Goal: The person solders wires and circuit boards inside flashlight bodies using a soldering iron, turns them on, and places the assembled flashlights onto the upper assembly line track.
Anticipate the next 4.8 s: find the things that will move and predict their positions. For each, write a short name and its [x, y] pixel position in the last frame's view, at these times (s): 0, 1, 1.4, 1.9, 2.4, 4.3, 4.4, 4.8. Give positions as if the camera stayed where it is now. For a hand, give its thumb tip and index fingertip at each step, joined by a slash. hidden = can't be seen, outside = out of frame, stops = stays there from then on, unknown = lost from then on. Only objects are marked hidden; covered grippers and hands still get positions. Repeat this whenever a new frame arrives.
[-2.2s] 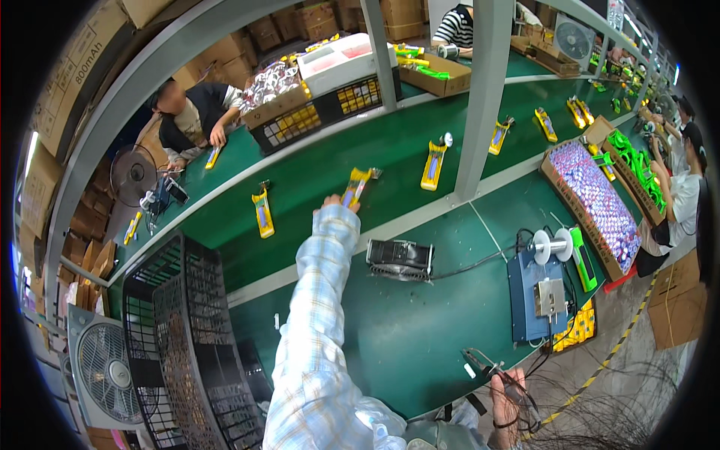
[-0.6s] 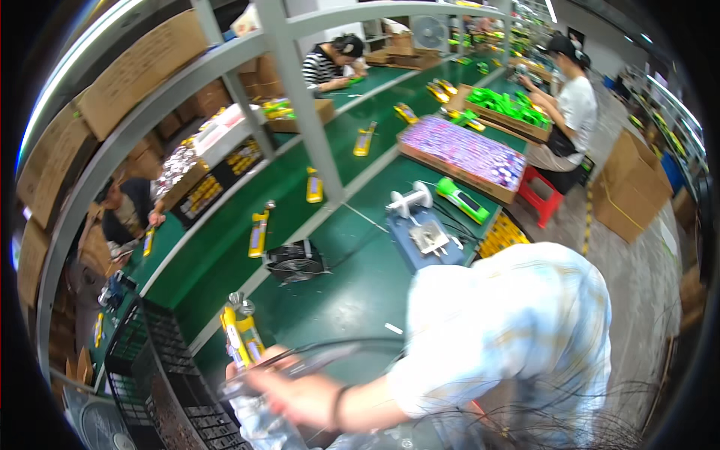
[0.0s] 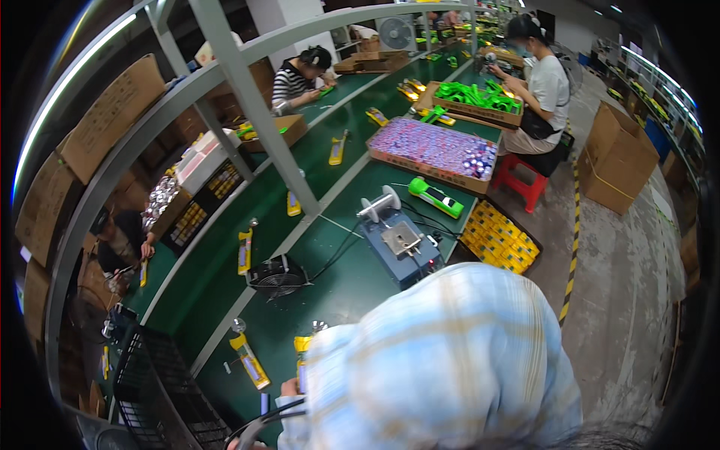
soldering iron with solder feed tube: [245, 436] [334, 365] [362, 339] [385, 328] [387, 328] [380, 342] stops
yellow flashlight body: [304, 362] [262, 386] [262, 386] [308, 353] [322, 350] stops
left hand: [311, 388]/[303, 385] [305, 420]/[304, 402] [309, 399]/[303, 381] [323, 371]/[305, 355] [337, 370]/[331, 363] [328, 363]/[326, 362] stops
right hand: outside [366, 330]/[363, 335] [370, 325]/[366, 333] [393, 312]/[388, 319] [391, 313]/[389, 322] [374, 348]/[383, 342] stops

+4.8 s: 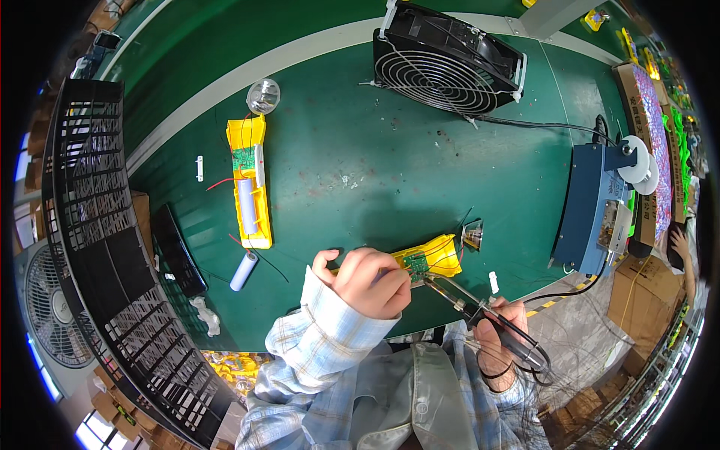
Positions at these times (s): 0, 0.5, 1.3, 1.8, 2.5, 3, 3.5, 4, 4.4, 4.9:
soldering iron with solder feed tube: [491, 324] [490, 324] [511, 332] [505, 343] [503, 330] [501, 327] stops
yellow flashlight body: [411, 264] [410, 265] [411, 271] [387, 263] [411, 266] stops
left hand: [396, 281]/[399, 284] [396, 280]/[400, 283] [404, 292]/[402, 291] [379, 330]/[366, 329] [400, 296]/[404, 287] [401, 286]/[409, 283] stops
right hand: [478, 321]/[488, 320] [475, 321]/[488, 320] [511, 330]/[517, 332] [496, 342]/[500, 340] [503, 328]/[508, 327] [497, 325]/[506, 322] [495, 318]/[507, 316] [488, 318]/[497, 318] stops

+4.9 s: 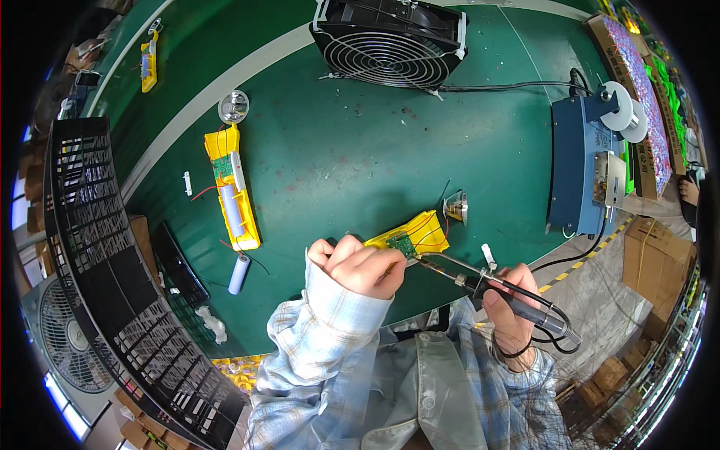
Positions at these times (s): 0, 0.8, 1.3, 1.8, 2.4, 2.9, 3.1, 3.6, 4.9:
soldering iron with solder feed tube: [498, 296] [497, 295] [497, 295] [491, 301] [485, 308] [492, 303] [490, 301] [485, 306] [484, 309]
right hand: [485, 293]/[494, 291] [484, 292]/[494, 292] [484, 293]/[495, 292] [478, 299]/[492, 296] [469, 308]/[488, 305] [481, 299]/[494, 296] [478, 297]/[490, 295] [466, 304]/[485, 301] [462, 312]/[483, 305]

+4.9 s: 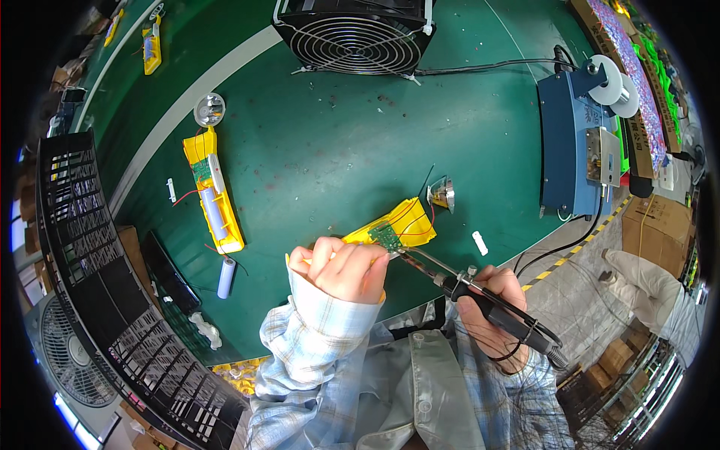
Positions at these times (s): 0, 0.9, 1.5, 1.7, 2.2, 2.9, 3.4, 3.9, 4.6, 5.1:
soldering iron with solder feed tube: [478, 300] [544, 286] [555, 276] [544, 256] [537, 252] [537, 281] [533, 295] [527, 288] [522, 283] [521, 275]
yellow flashlight body: [380, 238] [343, 236] outside outside outside stops
yellow flashlight body: [151, 48] [151, 48] [151, 48] [151, 48] [183, 21] [236, 100] [370, 220] [368, 229] [377, 225] [379, 224]
left hand: [375, 261]/[377, 262] [316, 270]/[284, 242] outside outside [175, 45]/[159, 60] [236, 192]/[196, 153] [351, 273]/[335, 246] [303, 334]/[360, 286] [351, 233]/[352, 222] [361, 252]/[364, 247]
right hand: [455, 305]/[477, 296] [536, 284]/[542, 283] [543, 256]/[541, 259] [532, 242]/[537, 251] [524, 231]/[519, 231] [531, 271]/[528, 272] [536, 290]/[531, 290] [528, 280]/[523, 280] [522, 277]/[522, 275] [515, 269]/[514, 262]

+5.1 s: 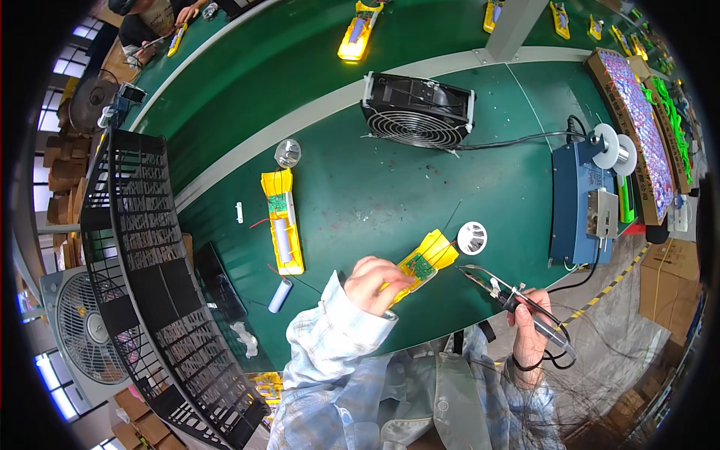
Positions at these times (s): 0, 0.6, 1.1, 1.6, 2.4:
soldering iron with solder feed tube: [526, 312] [529, 320] [528, 327] [515, 333] [498, 336]
yellow flashlight body: [419, 268] [428, 282] [423, 289] stops
left hand: [404, 287]/[407, 283] [414, 300]/[415, 275] [401, 299]/[407, 288] [418, 304]/[413, 301] [411, 298]/[414, 297]
right hand: [521, 306]/[522, 302] [529, 316]/[530, 313] [526, 322]/[527, 316] [507, 334]/[520, 326] [487, 338]/[499, 331]

